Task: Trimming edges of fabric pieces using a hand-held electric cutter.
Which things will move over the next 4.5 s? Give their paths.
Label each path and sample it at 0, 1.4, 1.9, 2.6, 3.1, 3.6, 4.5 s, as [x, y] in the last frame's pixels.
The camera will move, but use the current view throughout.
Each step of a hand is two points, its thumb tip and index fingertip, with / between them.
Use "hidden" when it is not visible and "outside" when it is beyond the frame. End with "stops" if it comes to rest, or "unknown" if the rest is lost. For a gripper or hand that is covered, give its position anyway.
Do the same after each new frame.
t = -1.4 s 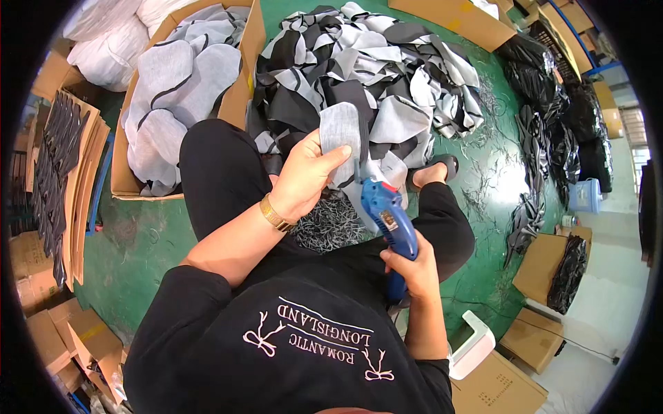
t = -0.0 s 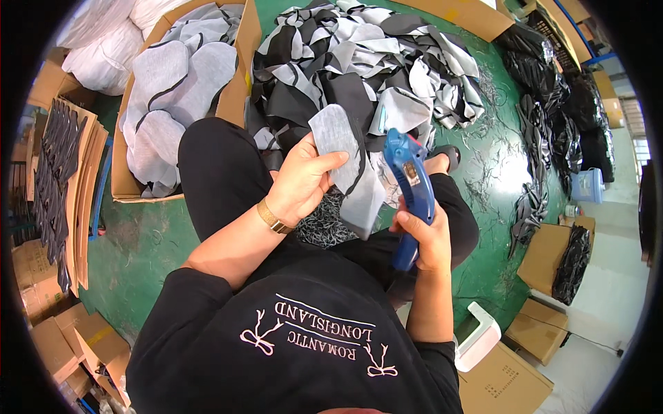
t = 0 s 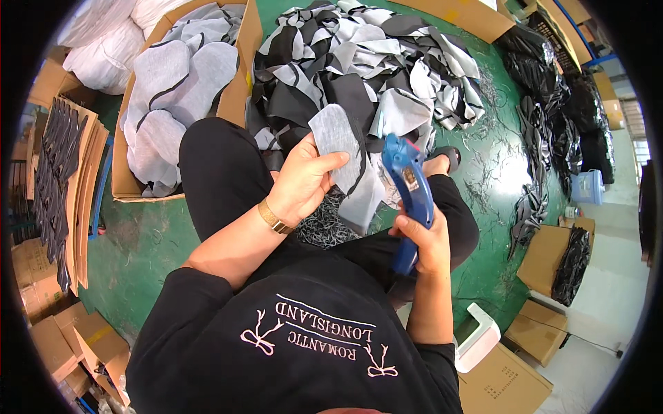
blue electric cutter: [411, 189] [394, 158] [402, 224] [399, 218] [408, 212] [394, 215] [399, 221]
grey fabric piece with black seams: [347, 166] [355, 185] [342, 177] [348, 179] [340, 175] [346, 164] [337, 159]
left hand: [345, 152]/[347, 131] [375, 172]/[379, 159] [354, 134]/[366, 120] [365, 158]/[373, 132] [352, 136]/[359, 131] [359, 157]/[366, 126] [341, 141]/[344, 131]
right hand: [399, 219]/[401, 204] [381, 194]/[391, 173] [397, 257]/[393, 238] [395, 252]/[386, 236] [405, 246]/[396, 230] [392, 250]/[384, 234] [389, 252]/[395, 233]

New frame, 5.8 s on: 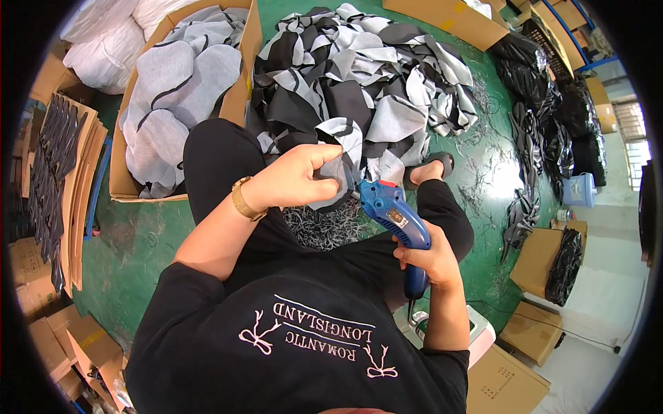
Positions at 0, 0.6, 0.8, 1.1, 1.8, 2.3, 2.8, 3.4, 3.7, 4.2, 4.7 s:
blue electric cutter: [400, 224] [399, 171] [383, 168] [402, 177] [401, 223] [404, 213] [420, 182] [414, 177] [408, 202] [399, 223] [404, 217]
grey fabric piece with black seams: [340, 160] [352, 179] [353, 196] [359, 176] [346, 147] [346, 146] [361, 170] [356, 176] [354, 169] [344, 156] [342, 158]
left hand: [332, 186]/[338, 176] [359, 200]/[358, 196] [350, 162]/[358, 167] [347, 144]/[362, 143] [356, 148]/[361, 139] [356, 151]/[360, 143] [371, 178]/[374, 176] [345, 148]/[352, 144] [343, 147]/[353, 142] [348, 149]/[351, 140] [354, 160]/[355, 149]
right hand: [395, 254]/[394, 233] [379, 204]/[390, 185] [370, 208]/[380, 183] [385, 212]/[394, 194] [389, 251]/[392, 235] [394, 243]/[397, 226] [408, 212]/[412, 197] [400, 206]/[404, 192] [397, 233]/[402, 217] [390, 250]/[397, 231] [396, 247]/[402, 227]

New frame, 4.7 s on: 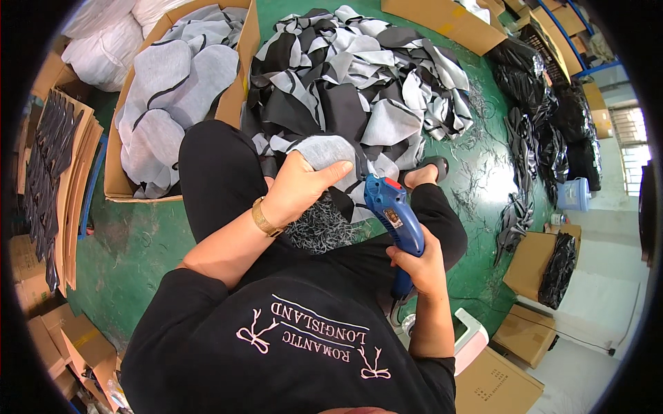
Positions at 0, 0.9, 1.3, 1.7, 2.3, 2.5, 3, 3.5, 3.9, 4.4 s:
blue electric cutter: [398, 221] [373, 165] [402, 232] [397, 237] [389, 165] [382, 175] [391, 227] [394, 227] [395, 202] [431, 172]
grey fabric piece with black seams: [337, 162] [338, 172] [334, 158] [342, 164] [352, 177] [343, 183] [336, 171] [336, 178] [325, 195] [180, 70]
left hand: [348, 165]/[349, 154] [353, 167]/[362, 163] [345, 164]/[350, 154] [352, 181]/[360, 163] [363, 182]/[369, 177] [348, 175]/[348, 165] [339, 164]/[346, 162] [342, 178]/[344, 181] [336, 183]/[337, 181] [135, 98]/[131, 95]
right hand: [390, 251]/[395, 231] [364, 200]/[376, 182] [402, 260]/[394, 248] [397, 269]/[387, 256] [372, 203]/[384, 187] [372, 208]/[380, 192] [387, 255]/[390, 239] [390, 257]/[390, 238] [392, 238]/[390, 220] [422, 202]/[419, 187]

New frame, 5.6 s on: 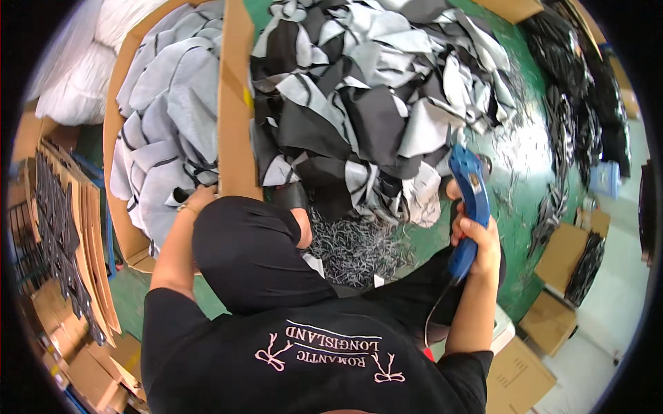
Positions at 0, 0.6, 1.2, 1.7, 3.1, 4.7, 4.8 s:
blue electric cutter: [472, 199] [527, 227] [538, 238] [530, 237] [533, 228] [537, 248] [539, 247]
grey fabric piece with black seams: [422, 195] [422, 195] [410, 187] [399, 138] [327, 116] stops
grey fabric piece with black seams: hidden hidden hidden hidden [365, 186] [397, 173] [395, 169]
left hand: [212, 207]/[206, 194] [386, 185]/[363, 175] [373, 180]/[358, 166] [322, 126]/[328, 121] [366, 185]/[362, 177] [386, 194]/[387, 183] [386, 189]/[388, 179]
right hand: [461, 217]/[456, 201] [523, 253]/[508, 230] [532, 272]/[519, 247] [523, 268]/[509, 239] [523, 257]/[513, 230] [526, 274]/[518, 248] [528, 278]/[517, 249]

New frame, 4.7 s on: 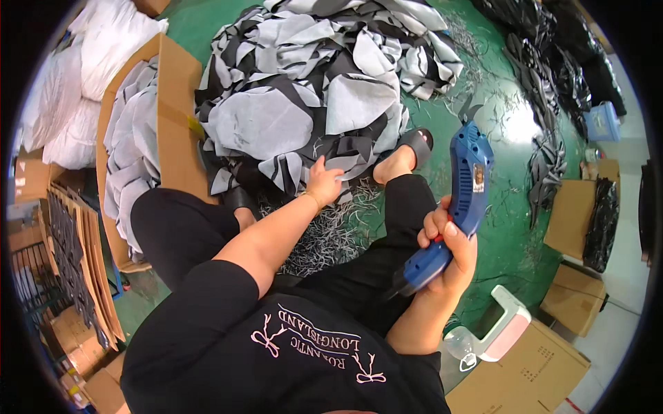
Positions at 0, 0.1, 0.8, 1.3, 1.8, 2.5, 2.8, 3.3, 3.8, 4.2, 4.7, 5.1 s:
blue electric cutter: [470, 188] [473, 186] [415, 178] [359, 170] [285, 196] [313, 262] [298, 261] [282, 229] [352, 180] [311, 187] [281, 196] [284, 202]
grey fabric piece with black seams: [345, 162] [347, 161] [299, 159] [270, 234] [226, 262] [231, 241] [238, 255] [254, 273] [287, 273] [223, 215] [260, 234] [239, 205]
left hand: [336, 184]/[338, 174] [340, 181]/[342, 172] [254, 157]/[258, 158] [201, 211]/[217, 210] [180, 211]/[202, 208] [207, 229]/[232, 207] [220, 239]/[244, 220] [225, 238]/[248, 235] [244, 305]/[263, 290] [216, 217]/[226, 202] [259, 231]/[270, 213] [228, 198]/[249, 188]
right hand: [454, 226]/[446, 197] [455, 231]/[445, 199] [388, 210]/[400, 186] [345, 202]/[350, 177] [274, 260]/[291, 198] [309, 302]/[321, 268] [302, 297]/[312, 271] [281, 276]/[293, 228] [341, 211]/[344, 191] [297, 221]/[309, 204] [273, 239]/[293, 216] [280, 237]/[294, 218]

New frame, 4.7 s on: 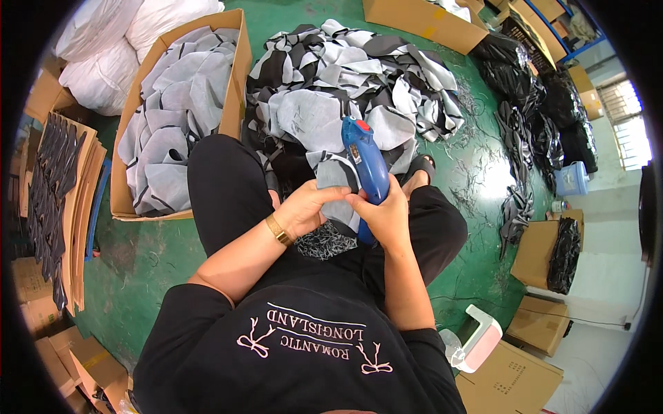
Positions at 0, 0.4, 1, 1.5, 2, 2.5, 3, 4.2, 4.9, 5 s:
blue electric cutter: [367, 164] [360, 172] [383, 168] [420, 166] [388, 156] [387, 166] [380, 172] [382, 224] stops
grey fabric piece with black seams: [338, 191] [321, 166] [326, 171] [347, 166] [323, 140] [347, 162] [343, 162] [310, 151] stops
left hand: [344, 186]/[350, 176] [322, 154]/[334, 154] [339, 176]/[344, 171] [357, 174]/[369, 177] [341, 149]/[348, 143] [369, 176]/[371, 169] [361, 182]/[367, 171] [326, 157]/[327, 148] [330, 168]/[331, 154] [331, 171]/[332, 155]
right hand: [351, 196]/[368, 182] [349, 200]/[363, 188] [373, 192]/[376, 181] [396, 189]/[408, 174] [377, 189]/[386, 180] [373, 194]/[385, 182] [368, 198]/[378, 187] [378, 254]/[383, 236] stops

